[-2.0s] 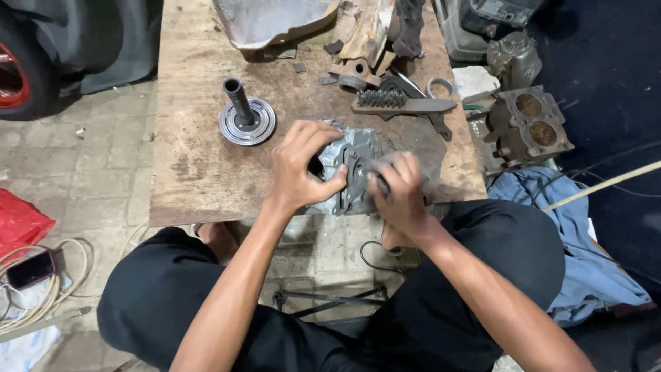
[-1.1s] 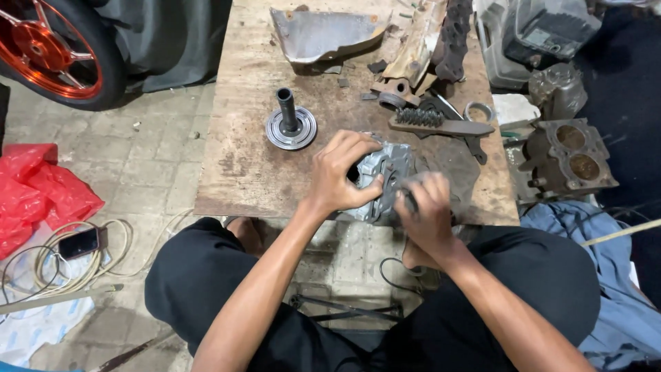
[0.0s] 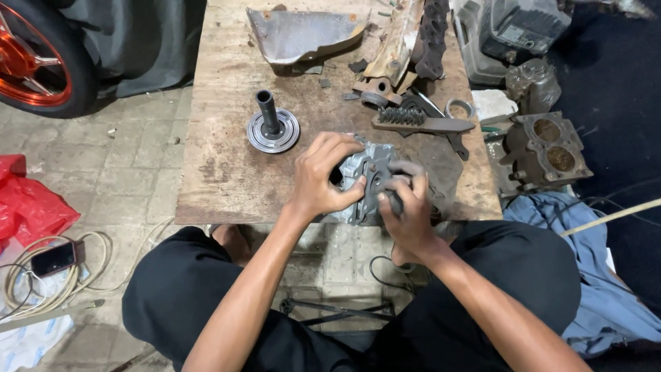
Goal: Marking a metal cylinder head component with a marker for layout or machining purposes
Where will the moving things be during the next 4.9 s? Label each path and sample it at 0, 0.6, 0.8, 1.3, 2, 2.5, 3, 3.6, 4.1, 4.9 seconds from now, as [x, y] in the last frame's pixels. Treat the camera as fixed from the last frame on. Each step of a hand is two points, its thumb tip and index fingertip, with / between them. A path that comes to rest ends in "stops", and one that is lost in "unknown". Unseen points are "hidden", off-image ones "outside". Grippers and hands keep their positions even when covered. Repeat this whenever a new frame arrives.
gray metal cylinder head: [366, 181] [363, 181] [364, 182] [361, 182] [363, 184] [351, 186] [347, 181] [350, 173] [354, 180] [367, 184]
left hand: [363, 178]/[361, 155] [357, 171]/[360, 147] [361, 173]/[361, 149] [362, 174]/[361, 151] [361, 174]/[361, 154] [347, 191]/[354, 159] [316, 198]/[314, 184] [217, 205]/[213, 203] [335, 120]/[340, 101] [361, 162]/[373, 158]
right hand: [381, 190]/[382, 189] [374, 181]/[372, 180] [374, 182]/[372, 180] [380, 176]/[380, 173] [378, 186]/[376, 182] [375, 197]/[377, 190] [371, 190]/[372, 183] [378, 185]/[378, 179] [376, 186]/[375, 180] [378, 190]/[386, 184]

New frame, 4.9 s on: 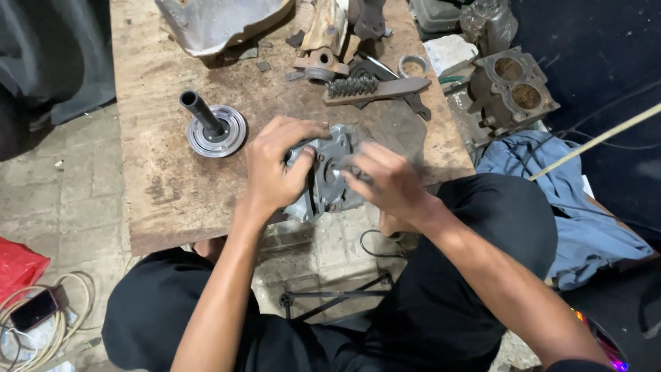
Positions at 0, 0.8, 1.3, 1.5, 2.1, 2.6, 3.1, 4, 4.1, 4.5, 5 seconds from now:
gray metal cylinder head: [322, 173] [316, 173] [310, 174] [310, 174] [312, 172] [313, 170] [315, 170] [318, 170] [317, 169] [311, 175] [307, 176]
left hand: [310, 150]/[323, 142] [305, 148]/[312, 154] [297, 146]/[308, 155] [293, 144]/[306, 153] [294, 142]/[306, 152] [294, 147]/[307, 154] [298, 145]/[308, 151] [303, 145]/[313, 151] [304, 145]/[313, 150] [289, 165]/[304, 166] [287, 179]/[303, 177]
right hand: [341, 173]/[347, 165] [342, 186]/[345, 174] [336, 185]/[345, 178] [331, 185]/[340, 178] [337, 170]/[342, 166] [348, 166]/[344, 156] [335, 161]/[343, 154] [347, 172]/[344, 168] [346, 164]/[343, 159] [349, 150]/[347, 141] [345, 165]/[341, 163]

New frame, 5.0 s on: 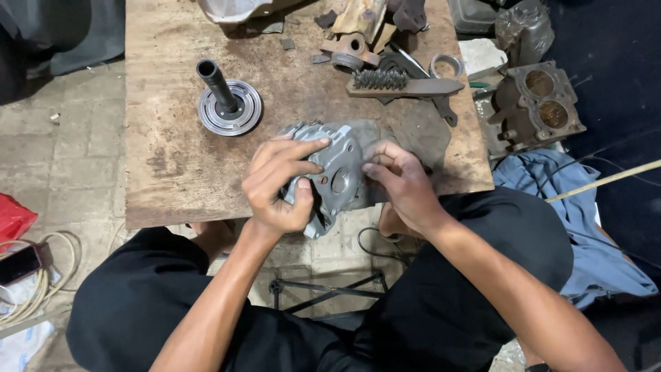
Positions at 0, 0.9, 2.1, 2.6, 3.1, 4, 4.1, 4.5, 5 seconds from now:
left hand: [307, 178]/[322, 177] [305, 180]/[316, 181] [302, 151]/[314, 155] [304, 150]/[316, 155] [296, 147]/[311, 154] [294, 146]/[309, 151] [298, 146]/[312, 153] [293, 145]/[310, 151] [291, 142]/[306, 151]
right hand: [364, 167]/[360, 165] [357, 174]/[354, 166] [349, 176]/[353, 173] [349, 171]/[352, 164] [335, 182]/[329, 177] [338, 179]/[333, 175] [335, 176]/[331, 171] [333, 173]/[332, 168] [332, 178]/[335, 173]

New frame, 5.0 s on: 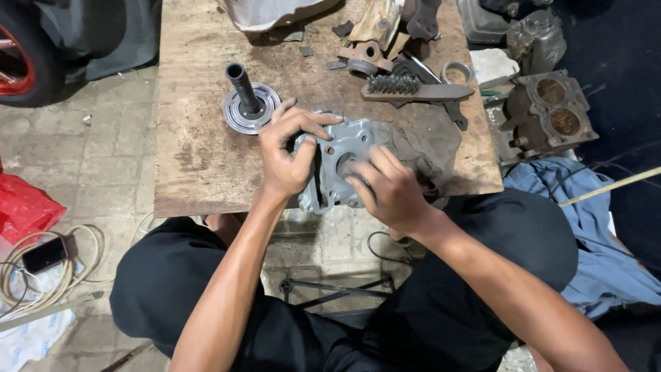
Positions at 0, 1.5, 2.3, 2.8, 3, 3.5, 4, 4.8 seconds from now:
left hand: [312, 134]/[325, 144] [310, 132]/[324, 142] [317, 128]/[330, 139] [313, 128]/[326, 138] [316, 131]/[330, 141] [315, 127]/[329, 137] [307, 116]/[322, 122] [313, 124]/[326, 134]
right hand: [347, 171]/[351, 167] [348, 171]/[350, 168] [348, 169]/[346, 164] [349, 172]/[345, 166] [348, 168]/[346, 163] [351, 172]/[345, 166] [366, 146]/[363, 140] [353, 165]/[357, 164]

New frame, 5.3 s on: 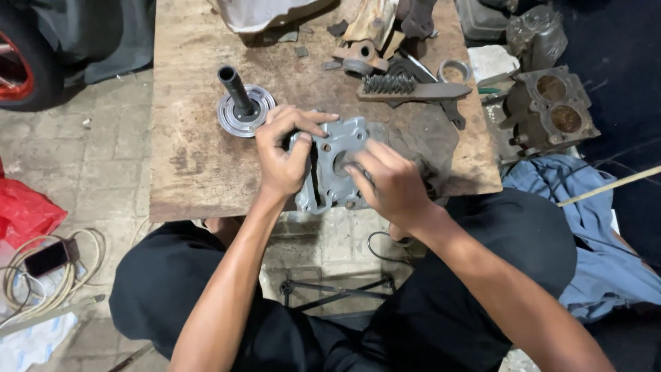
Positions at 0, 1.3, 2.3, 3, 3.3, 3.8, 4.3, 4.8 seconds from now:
gray metal cylinder head: [332, 163] [334, 163] [329, 161] [323, 168] [319, 167] [321, 167] [321, 167] [322, 159]
left hand: [310, 129]/[323, 139] [312, 136]/[324, 145] [304, 132]/[318, 141] [289, 140]/[308, 149] [281, 138]/[300, 148] [286, 141]/[299, 150] [284, 139]/[297, 151] [284, 128]/[297, 143]
right hand: [348, 166]/[354, 164] [352, 170]/[355, 168] [354, 181]/[352, 175] [393, 141]/[389, 130] [393, 144]/[393, 142] [414, 125]/[419, 118] [364, 149]/[368, 147] [436, 60]/[441, 61]

